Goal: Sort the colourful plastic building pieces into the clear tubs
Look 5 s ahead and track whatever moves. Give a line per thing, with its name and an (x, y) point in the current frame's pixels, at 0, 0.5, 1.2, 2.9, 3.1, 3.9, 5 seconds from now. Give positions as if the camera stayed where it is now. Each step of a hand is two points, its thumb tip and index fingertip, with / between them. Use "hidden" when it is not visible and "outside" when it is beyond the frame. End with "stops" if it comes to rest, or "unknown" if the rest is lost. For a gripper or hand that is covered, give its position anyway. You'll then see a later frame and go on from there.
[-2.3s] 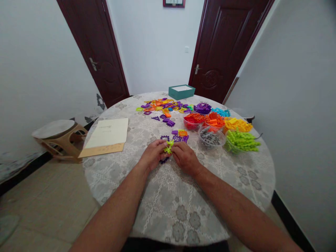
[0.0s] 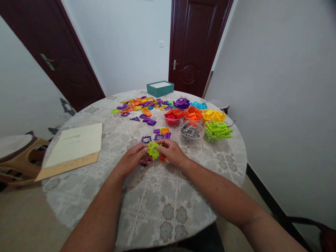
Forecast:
bunch of lime green pieces: (153, 149) (155, 147) (155, 145) (217, 125) (217, 125) hidden hidden
left hand: (150, 148)/(152, 150) (156, 151)/(155, 149) (156, 151)/(155, 148) (136, 141)/(137, 140) (134, 141)/(135, 140) (143, 150)/(144, 145) (139, 155)/(143, 151)
right hand: (156, 148)/(155, 144) (157, 150)/(156, 145) (156, 148)/(154, 143) (223, 114)/(221, 120) (225, 114)/(223, 120) (163, 151)/(160, 147) (146, 154)/(143, 152)

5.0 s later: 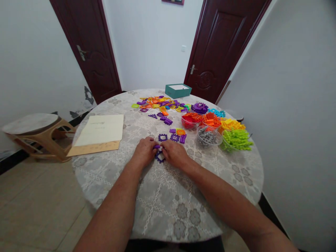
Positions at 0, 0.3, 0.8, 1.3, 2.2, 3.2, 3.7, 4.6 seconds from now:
orange triangular piece: (177, 156) (176, 156) (177, 157) (179, 150) (152, 135) (160, 137) (165, 139) (209, 118)
orange square piece: (181, 132) (181, 132) (181, 132) (181, 132) (179, 131) (173, 133) (167, 138) (210, 117)
purple connector block: (156, 146) (155, 144) (143, 132) (142, 132) stops
left hand: (155, 149)/(159, 147) (152, 147)/(157, 143) (141, 134)/(143, 130) (155, 136)/(155, 130) (153, 136)/(153, 129) (161, 140)/(163, 139) (165, 140)/(165, 135) (152, 134)/(153, 132)
right hand: (164, 150)/(161, 147) (175, 160)/(176, 157) (176, 163)/(174, 155) (177, 155)/(177, 144) (181, 139)/(179, 132) (176, 133)/(175, 129) (169, 137)/(166, 134) (215, 119)/(214, 119)

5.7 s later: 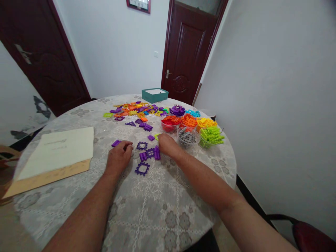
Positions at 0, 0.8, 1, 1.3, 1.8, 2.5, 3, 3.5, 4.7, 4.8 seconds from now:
lime green frame piece: hidden (160, 138) (170, 136) (209, 126) (211, 130) hidden hidden hidden hidden hidden
left hand: (131, 146)/(132, 144) (131, 147)/(134, 145) (132, 147)/(133, 145) (132, 147)/(133, 145) (129, 146)/(131, 144) (142, 153)/(142, 149) (144, 158)/(146, 151) (143, 152)/(143, 145) (146, 150)/(145, 149) (146, 150)/(147, 148)

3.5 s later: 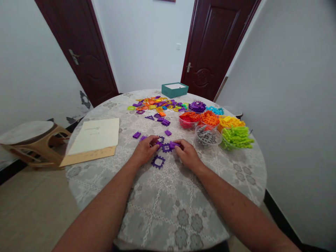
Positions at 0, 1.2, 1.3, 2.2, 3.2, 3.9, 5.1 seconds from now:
bunch of purple connector blocks: (173, 145) (171, 145) (171, 145) (168, 143) (165, 145) (155, 138) (159, 141)
left hand: (159, 145)/(160, 139) (162, 144)/(161, 143) (163, 145)/(163, 142) (166, 147)/(167, 144) (165, 147)/(166, 147) (156, 140)/(155, 141) (160, 142)/(160, 144)
right hand: (175, 147)/(172, 144) (174, 148)/(170, 143) (174, 148)/(169, 142) (174, 142)/(175, 141) (167, 146)/(169, 145) (169, 137)/(168, 131) (170, 143)/(171, 141)

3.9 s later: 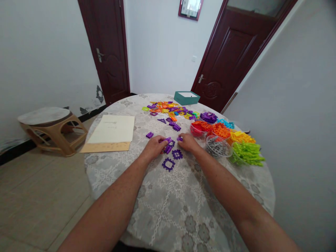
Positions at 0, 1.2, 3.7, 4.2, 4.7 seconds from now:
bunch of purple connector blocks: (167, 141) (172, 144) hidden (208, 115) (206, 115)
left hand: (170, 142)/(168, 143) (174, 145)/(172, 146) (163, 140)/(164, 142) stops
right hand: (179, 141)/(178, 136) (183, 147)/(183, 145) unknown

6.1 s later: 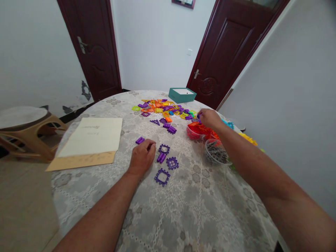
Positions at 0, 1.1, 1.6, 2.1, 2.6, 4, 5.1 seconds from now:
purple square frame: (162, 177) (162, 177) (162, 177) (162, 177) (162, 177) (167, 159) (164, 154)
purple square frame: (164, 149) (164, 149) (164, 149) (165, 152) (169, 153) (153, 146) (163, 155)
purple square lattice piece: (172, 163) (176, 162) (165, 149) (165, 154) (168, 154) (154, 147) (163, 157)
purple connector block: (162, 157) (162, 157) (160, 155) (156, 151) (148, 147) stops
left hand: (152, 145)/(153, 145) (150, 149)/(152, 143) (161, 158)/(159, 154) (156, 153)/(155, 151) (161, 159)/(161, 157) (156, 147)/(155, 142) unknown
right hand: (201, 119)/(198, 116) (177, 160)/(175, 156) (166, 148)/(165, 145) (168, 151)/(167, 148) (167, 156)/(169, 150) (170, 159)/(166, 157) (168, 157)/(165, 145)

